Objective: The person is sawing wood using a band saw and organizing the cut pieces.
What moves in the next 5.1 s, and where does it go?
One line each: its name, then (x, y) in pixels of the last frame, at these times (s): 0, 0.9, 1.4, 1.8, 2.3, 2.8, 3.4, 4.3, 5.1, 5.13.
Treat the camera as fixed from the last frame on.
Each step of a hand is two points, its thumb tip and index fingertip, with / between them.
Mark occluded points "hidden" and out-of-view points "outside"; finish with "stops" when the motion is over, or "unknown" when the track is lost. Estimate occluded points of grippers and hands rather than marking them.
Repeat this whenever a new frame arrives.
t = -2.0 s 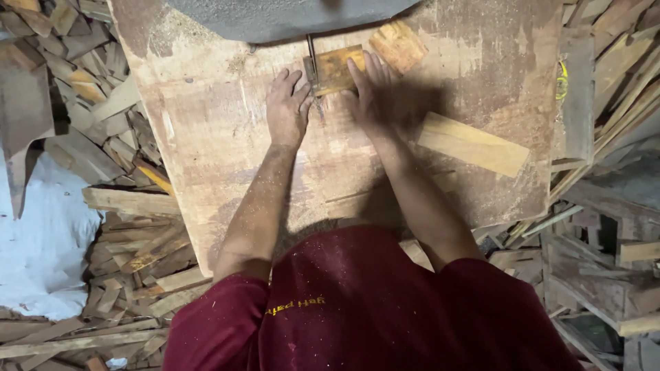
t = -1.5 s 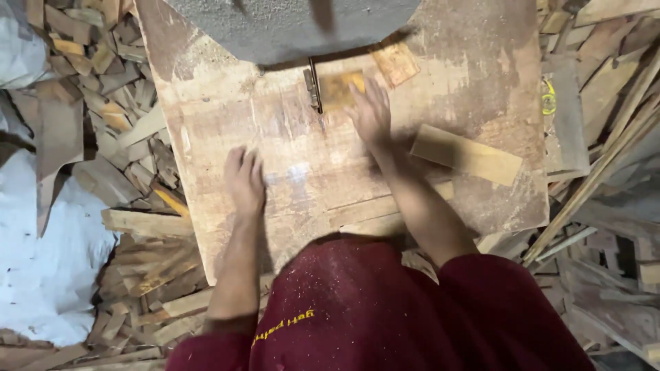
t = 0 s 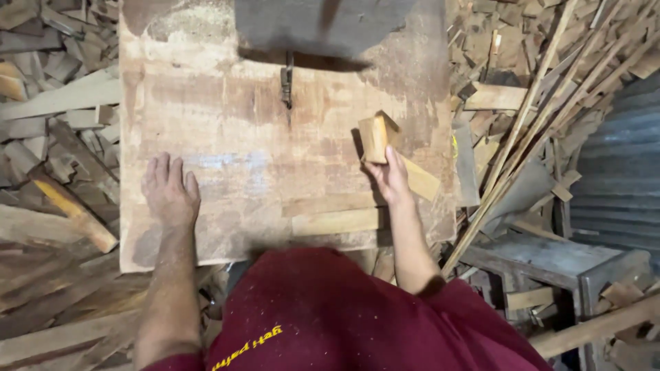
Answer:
wide yellow plank: (416, 177) (416, 177) (416, 177) (416, 177) (416, 177) (416, 177) (448, 204) (374, 206) (367, 203) (367, 203)
pale narrow plank: (338, 221) (338, 221) (394, 232) (380, 240) (372, 221) (365, 221) (353, 225) hidden hidden hidden
brown narrow plank: (335, 204) (335, 204) (335, 204) (374, 215) hidden hidden hidden hidden hidden hidden
left hand: (191, 173)/(179, 159) (311, 246)/(301, 209) (337, 241)/(344, 213) (329, 251)/(331, 221) (325, 239)/(325, 205) (321, 230)/(329, 201) (279, 244)/(255, 196) (307, 213)/(313, 179) stops
right hand: (391, 148)/(381, 145) (404, 239)/(426, 224) (423, 224)/(437, 219) (399, 229)/(398, 219) (386, 233)/(389, 224) (390, 232)/(391, 219) (416, 222)/(436, 200) (358, 200)/(354, 179) stops

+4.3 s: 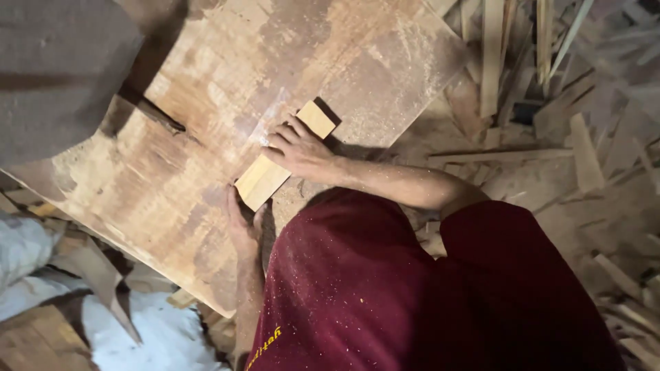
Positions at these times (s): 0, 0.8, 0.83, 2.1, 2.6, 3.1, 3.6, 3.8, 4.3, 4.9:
wide yellow plank: (280, 160) (287, 154) (287, 154) (315, 147) (311, 150) (312, 148) (303, 147) (308, 154) (300, 154) (302, 156)
left hand: (265, 205)/(230, 186) (267, 206)/(233, 186) (268, 206)/(233, 187) (284, 201)/(256, 180) (284, 197)/(258, 176) (282, 200)/(255, 181) (283, 193)/(254, 176) (295, 195)/(266, 177) (286, 204)/(253, 188) (283, 169)/(269, 164)
right hand: (288, 152)/(262, 145) (281, 156)/(265, 146) (281, 156)/(265, 146) (347, 139)/(352, 108) (342, 140)/(346, 114) (357, 131)/(356, 104) (344, 127)/(339, 105) (350, 119)/(350, 108) (339, 90)/(355, 85) (346, 111)/(339, 79)

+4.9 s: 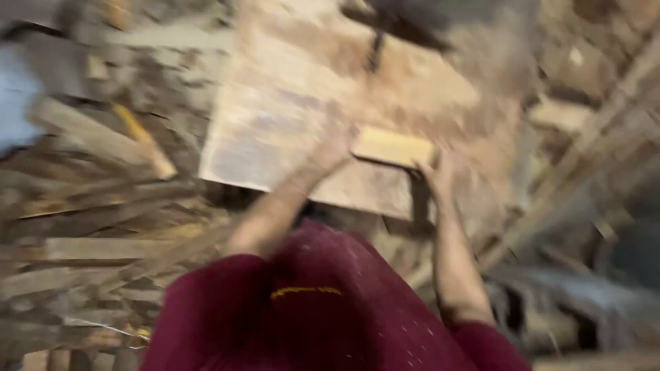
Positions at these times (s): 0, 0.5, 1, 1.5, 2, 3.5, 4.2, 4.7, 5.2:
wide yellow plank: (394, 147) (398, 132) (404, 118) (390, 140) (422, 130) (411, 115) (411, 112) (408, 111) (408, 105)
brown narrow plank: hidden (347, 128) (350, 115) (332, 141) (369, 124) (357, 112) (356, 110) (355, 108) (355, 105)
left hand: (356, 136)/(354, 122) (308, 149)/(296, 113) (343, 131)/(343, 107) (328, 150)/(326, 129) (356, 139)/(357, 118) (348, 126)/(345, 105) (348, 123)/(345, 101) stops
right hand: (417, 161)/(438, 144) (393, 160)/(417, 113) (390, 138)/(414, 104) (379, 154)/(397, 117) (403, 149)/(425, 116) (397, 136)/(419, 98) (396, 134)/(418, 94) (394, 134)/(420, 95) (395, 131)/(421, 90)

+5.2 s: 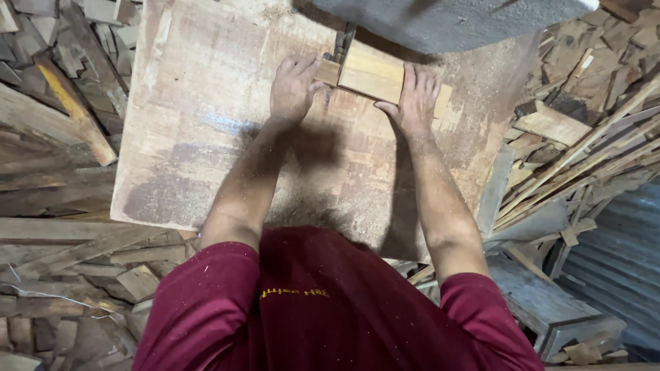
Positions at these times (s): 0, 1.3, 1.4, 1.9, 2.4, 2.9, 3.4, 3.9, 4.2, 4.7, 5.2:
wide yellow plank: (392, 80) (367, 197) (376, 202) (452, 187) stops
pale narrow plank: hidden hidden hidden (383, 195) (378, 175) (371, 122) (363, 154) (375, 190) (382, 201) (384, 197) (400, 178)
brown narrow plank: (329, 72) hidden hidden hidden (384, 195) stops
short brown wood offcut: hidden (264, 185) (281, 183) (308, 167) (309, 168) (308, 164) (311, 167) (310, 162) (308, 162) (307, 164) (308, 154)
left hand: (320, 86)/(318, 59) (259, 198)/(254, 178) (274, 194)/(272, 174) (305, 183)/(300, 162) (305, 182)/(302, 159) (304, 178)/(302, 157) (307, 178)/(304, 156) (306, 173)/(303, 152) stops
right hand: (373, 107)/(410, 62) (366, 218)/(387, 178) (374, 224)/(395, 187) (427, 197)/(460, 185) (394, 206)/(410, 176) (379, 159)/(393, 135) (377, 184)/(394, 157) (393, 212)/(411, 192) (395, 215)/(426, 202) (388, 217)/(420, 195) (391, 207)/(412, 175)

